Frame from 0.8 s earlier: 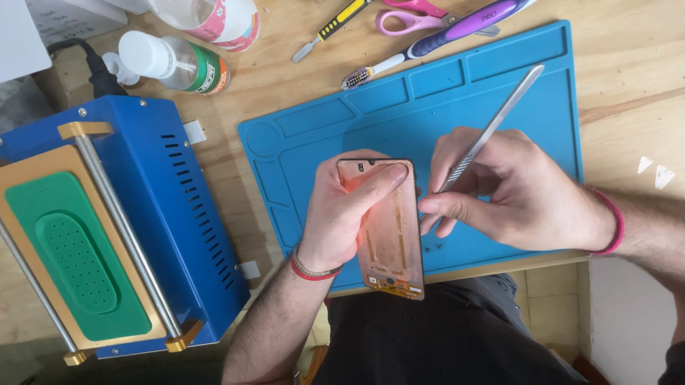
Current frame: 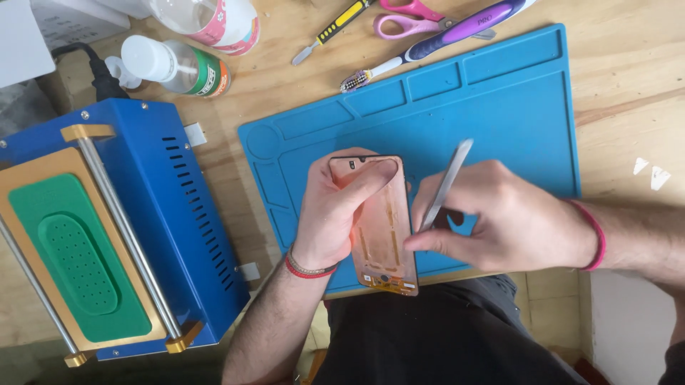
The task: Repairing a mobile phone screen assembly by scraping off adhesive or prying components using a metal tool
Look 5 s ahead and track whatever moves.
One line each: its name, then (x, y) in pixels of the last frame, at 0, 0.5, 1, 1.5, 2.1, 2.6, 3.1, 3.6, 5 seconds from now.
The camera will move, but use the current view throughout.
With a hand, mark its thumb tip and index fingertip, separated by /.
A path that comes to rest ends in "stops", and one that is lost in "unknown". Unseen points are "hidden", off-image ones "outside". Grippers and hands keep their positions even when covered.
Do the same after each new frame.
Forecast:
copper-backed phone screen: (379, 225) (376, 220) (370, 213) (369, 211) (369, 204) (397, 229) (409, 250) (408, 251) (415, 251)
metal scalpel: (441, 192) (458, 175) (446, 196) (445, 222) (469, 105) (557, 96) (488, 149) (480, 141) (397, 153)
left hand: (394, 164)/(398, 180) (379, 157)/(381, 177) (362, 149)/(366, 156) (358, 145)/(363, 160) (363, 157)/(372, 148) (432, 209)/(433, 201) (448, 243)/(452, 238) (447, 247)/(450, 242) (447, 259)/(448, 256)
right hand: (411, 252)/(418, 230) (412, 236)/(428, 222) (414, 255)/(423, 237) (417, 276)/(444, 257) (428, 178)/(434, 164) (461, 182)/(463, 160) (446, 210)/(444, 198) (445, 214)/(444, 196) (427, 172)/(434, 174)

